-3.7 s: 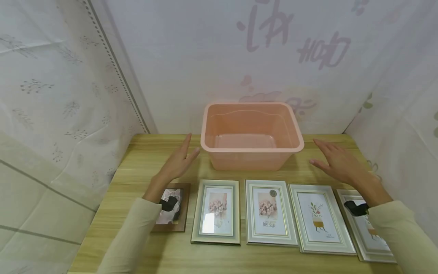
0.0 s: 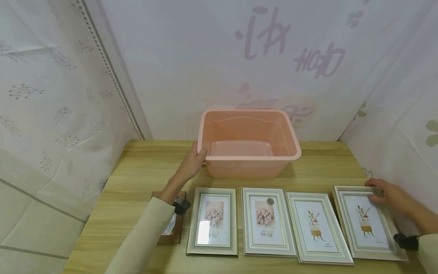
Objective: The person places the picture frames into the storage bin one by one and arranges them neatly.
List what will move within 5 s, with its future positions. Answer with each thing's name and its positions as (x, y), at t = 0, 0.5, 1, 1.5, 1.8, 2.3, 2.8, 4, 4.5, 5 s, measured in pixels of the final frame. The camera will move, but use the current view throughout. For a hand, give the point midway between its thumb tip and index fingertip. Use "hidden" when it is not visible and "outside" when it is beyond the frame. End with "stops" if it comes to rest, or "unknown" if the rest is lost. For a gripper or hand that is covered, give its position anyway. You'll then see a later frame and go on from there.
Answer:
cream picture frame with plant print: (365, 222) (368, 207) (363, 190) (353, 179) (351, 180) (349, 179) (345, 153) (332, 114) (319, 109) (303, 112)
right hand: (364, 194) (375, 177) (377, 163) (367, 155) (359, 155) (354, 153) (364, 130) (367, 94) (350, 89) (330, 92)

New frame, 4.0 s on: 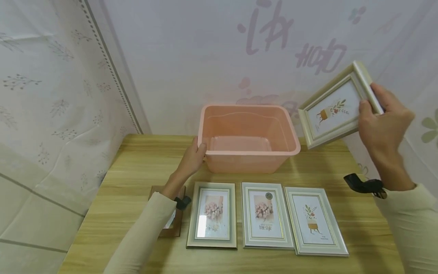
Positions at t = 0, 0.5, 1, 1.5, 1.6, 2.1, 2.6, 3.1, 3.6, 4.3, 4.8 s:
cream picture frame with plant print: (335, 108) (322, 102) (307, 105) (296, 114) (294, 114) (287, 119) (282, 123) (278, 126) (275, 128) (273, 130) (273, 131)
right hand: (368, 89) (351, 84) (331, 87) (315, 96) (312, 97) (302, 103) (294, 108) (287, 112) (283, 117) (277, 119) (277, 121)

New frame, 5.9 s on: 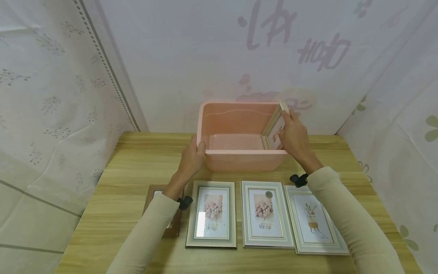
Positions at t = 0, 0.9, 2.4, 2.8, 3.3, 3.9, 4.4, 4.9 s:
right hand: (281, 117) (283, 117) (293, 118) (297, 123) (305, 132) (306, 151) (300, 168) (302, 181)

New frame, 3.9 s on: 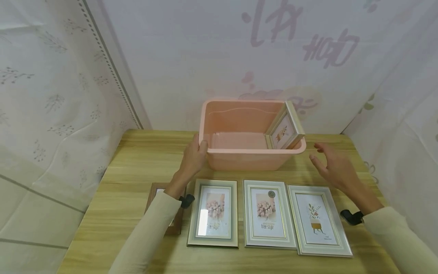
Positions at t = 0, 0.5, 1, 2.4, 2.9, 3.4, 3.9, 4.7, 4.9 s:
white picture frame with plant print: (317, 219) (317, 219) (317, 219) (318, 216) (320, 205) (321, 197) (324, 186) (321, 172) (321, 166)
right hand: (310, 151) (303, 168) (305, 181) (311, 190) (315, 176) (320, 174) (325, 167) (331, 152) (333, 146)

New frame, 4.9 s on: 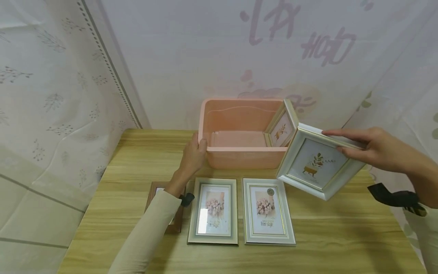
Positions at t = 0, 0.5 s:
white picture frame with plant print: (319, 163) (317, 149)
right hand: (331, 143) (334, 126)

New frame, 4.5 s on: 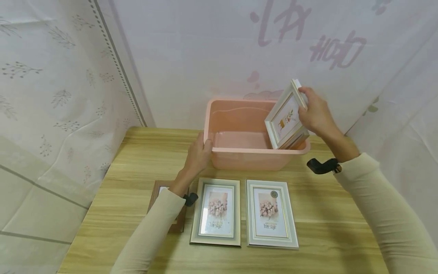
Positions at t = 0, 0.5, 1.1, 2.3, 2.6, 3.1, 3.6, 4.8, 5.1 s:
white picture frame with plant print: (287, 117) (286, 120) (281, 123) (275, 127) (274, 127) (272, 127) (275, 127) (279, 128) (280, 129)
right hand: (297, 95) (294, 100) (289, 106) (281, 114) (280, 116) (272, 121) (279, 118) (284, 114) (282, 117)

